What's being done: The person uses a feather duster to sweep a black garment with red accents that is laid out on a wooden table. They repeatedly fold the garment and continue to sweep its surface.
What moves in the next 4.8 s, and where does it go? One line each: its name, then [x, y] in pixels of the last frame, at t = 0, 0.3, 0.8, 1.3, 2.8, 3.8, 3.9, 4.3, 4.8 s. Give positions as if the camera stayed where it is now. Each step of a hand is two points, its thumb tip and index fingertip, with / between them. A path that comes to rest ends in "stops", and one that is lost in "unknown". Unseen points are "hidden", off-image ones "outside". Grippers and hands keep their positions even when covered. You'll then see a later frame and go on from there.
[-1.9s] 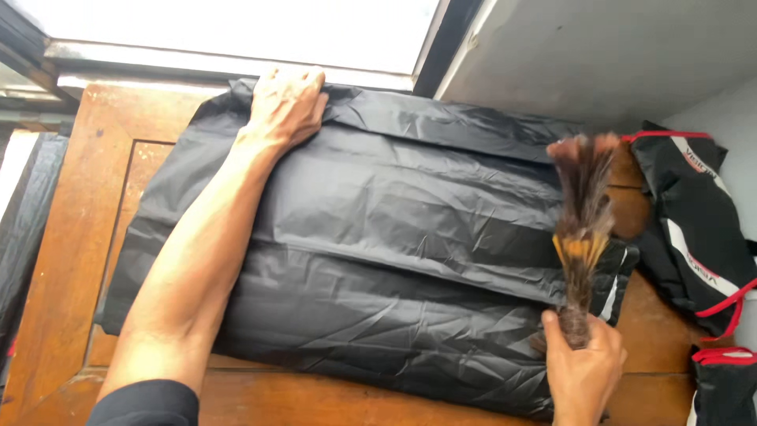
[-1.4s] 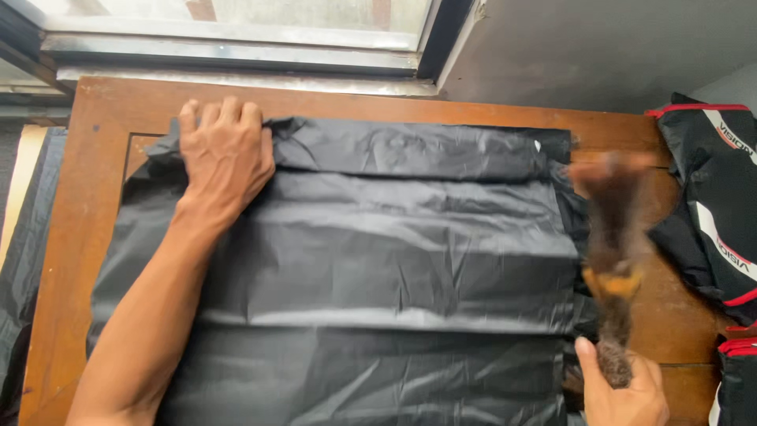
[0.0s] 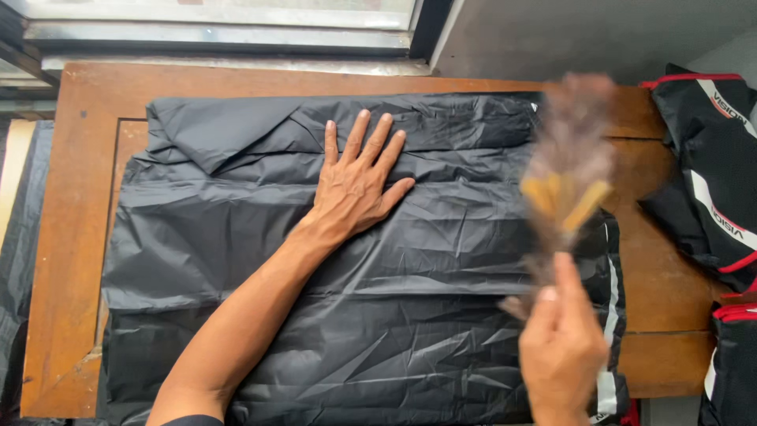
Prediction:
feather duster: [564, 199] [555, 182] [545, 212] [497, 185] [568, 291] [531, 243] [521, 242] [474, 241] [168, 211]
left hand: [411, 181]/[403, 133] [409, 180]/[401, 130] [398, 175]/[384, 152] [403, 148]/[389, 132] [396, 171]/[380, 148] [375, 333]/[350, 261] [365, 345]/[339, 283] [354, 346]/[323, 286] [342, 347]/[324, 292]
right hand: [551, 293]/[563, 259] [556, 258]/[564, 224] [548, 300]/[553, 266] [510, 260]/[508, 222] [576, 378]/[580, 348] [532, 326]/[545, 296] [519, 328]/[534, 299] [483, 344]/[490, 310] [248, 262]/[222, 239]

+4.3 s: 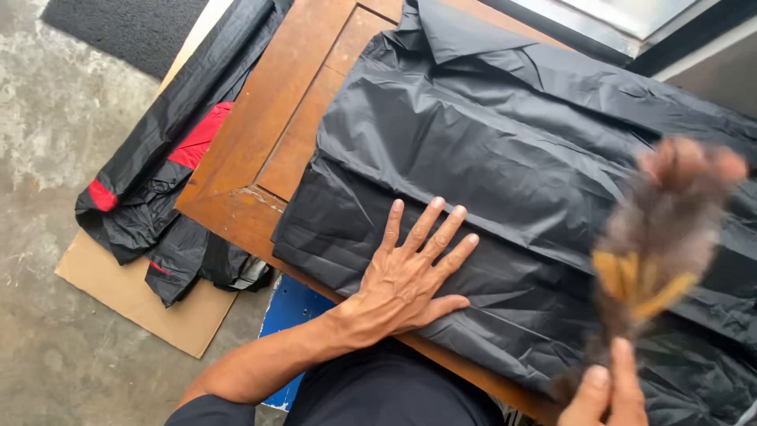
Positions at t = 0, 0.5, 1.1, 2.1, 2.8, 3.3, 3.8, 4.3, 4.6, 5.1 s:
feather duster: [645, 272] [389, 102] outside [642, 324] outside [475, 291] [388, 279] [746, 402] [497, 237] [389, 192]
left hand: [466, 303]/[478, 236] [463, 298]/[464, 243] [467, 303]/[490, 236] [491, 329]/[501, 236] [484, 323]/[496, 233] [467, 210]/[457, 159] [446, 217]/[434, 172] [448, 242]/[439, 174] [435, 241]/[447, 218] [449, 253]/[455, 206]
right hand: [601, 371]/[623, 345] [424, 180]/[414, 149] [708, 388]/[732, 362] [653, 419]/[663, 389] [752, 312]/[755, 279] [509, 380]/[510, 353] [428, 342]/[414, 309] outside [531, 344]/[520, 310] [445, 267]/[432, 237]

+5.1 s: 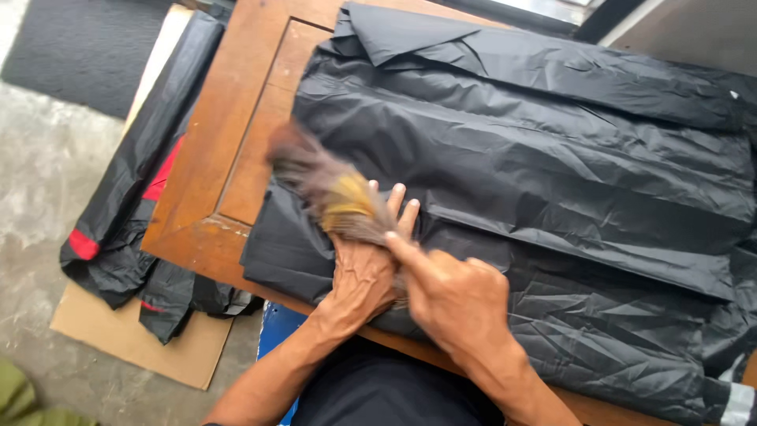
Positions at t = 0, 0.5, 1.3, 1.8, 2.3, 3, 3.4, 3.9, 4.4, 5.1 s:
feather duster: [343, 199] [744, 238] [604, 284] outside [535, 297] [551, 252] [564, 282] outside outside [708, 317]
black rain garment with red accents: [515, 207] [515, 207] [515, 207] [515, 207] [495, 209] [542, 167] [575, 178] [539, 171] [529, 170] [518, 207]
left hand: [417, 249]/[414, 203] [418, 245]/[426, 201] [423, 248]/[430, 203] [435, 194]/[443, 170] [485, 66]/[487, 22] outside [602, 74]/[616, 73] [474, 246]/[482, 251] [441, 269]/[473, 200] [340, 211]/[328, 201]
right hand: [409, 265]/[392, 237] [730, 325]/[747, 301] [618, 389]/[611, 388] outside [625, 376]/[609, 348] [625, 331]/[616, 311] [643, 370]/[639, 348] outside/[743, 407] outside [648, 384]/outside

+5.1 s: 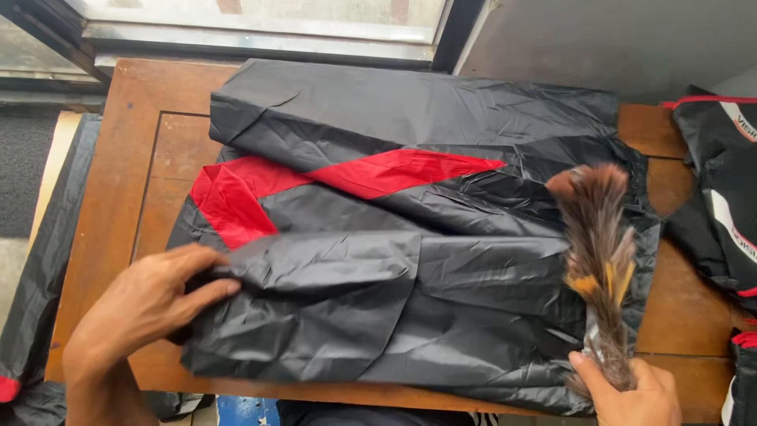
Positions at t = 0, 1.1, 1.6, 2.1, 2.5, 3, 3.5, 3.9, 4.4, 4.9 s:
feather duster: [601, 278] [397, 301] [440, 255] [665, 267] [564, 220] [551, 214] [375, 166] [389, 78] [405, 48] [438, 94]
black rain garment with red accents: [414, 231] [411, 246] [409, 243] [410, 247] [407, 251] [404, 254] [404, 254] [405, 259] [431, 269] [430, 249]
left hand: [234, 288]/[223, 280] [241, 204]/[219, 156] [257, 335]/[241, 280] [241, 305]/[228, 273] [265, 241]/[260, 217] [309, 299]/[298, 249] [364, 367]/[378, 313] [369, 366]/[383, 320] [379, 360]/[391, 313] [328, 333]/[301, 271]
right hand: [575, 354]/[604, 389] [459, 373]/[462, 353] [461, 332]/[472, 307] [580, 337]/[592, 334] [546, 296]/[575, 287] [547, 293]/[575, 283] [443, 212]/[458, 188] [456, 163]/[477, 147] [461, 145]/[504, 138] [476, 166]/[507, 162]

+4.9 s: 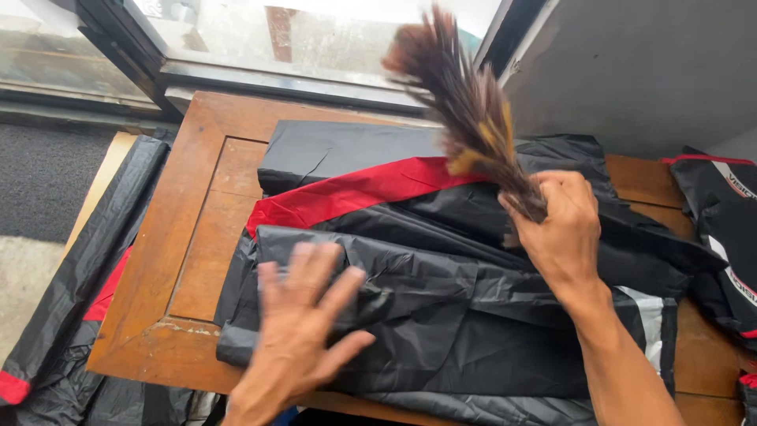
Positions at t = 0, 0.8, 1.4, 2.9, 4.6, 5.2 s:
feather duster: [475, 136] [461, 142] [391, 131] [418, 164] hidden [564, 149]
black rain garment with red accents: [461, 266] [449, 275] [441, 267] [455, 257] [430, 271] [430, 257]
left hand: [366, 335]/[352, 273] [356, 332]/[345, 278] [428, 372]/[433, 305] [435, 312]/[419, 276] [266, 135]/[240, 137] [276, 108]/[272, 82]
right hand: [505, 197]/[532, 195] [497, 199]/[525, 196] [449, 172]/[456, 151] [470, 185]/[513, 181] [700, 268]/[717, 269] [576, 210]/[603, 212]

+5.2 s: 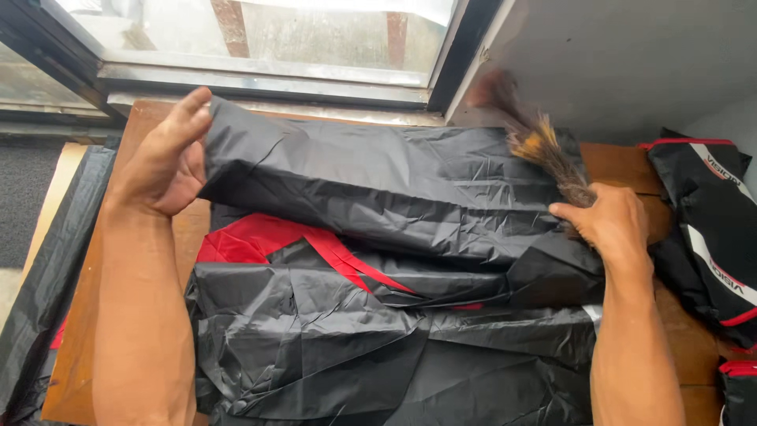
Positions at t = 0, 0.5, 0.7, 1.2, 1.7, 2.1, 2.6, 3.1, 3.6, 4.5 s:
feather duster: [538, 142] [737, 46] [734, 238] [718, 253] [723, 197] [592, 173] [548, 297] [542, 209] [517, 177] [573, 229]
black rain garment with red accents: [402, 272] [428, 262] [424, 257] [418, 303] [423, 312] [420, 309] [419, 333] [425, 248] [424, 209] [417, 227]
left hand: [214, 125]/[210, 94] [197, 117]/[178, 34] [173, 167]/[164, 118] [195, 302]/[175, 241] [187, 255]/[158, 188] [215, 210]/[208, 187] [217, 337]/[181, 348] [247, 233]/[222, 188] [307, 188]/[313, 171] [217, 243]/[192, 209]
right hand: [553, 206]/[580, 205] [658, 137]/[699, 143] [709, 179]/[733, 201] [649, 313]/[676, 324] [664, 260]/[712, 241] [613, 250]/[624, 234] [560, 375]/[566, 374] [538, 283]/[563, 286] [508, 254]/[554, 254] [581, 290]/[597, 295]

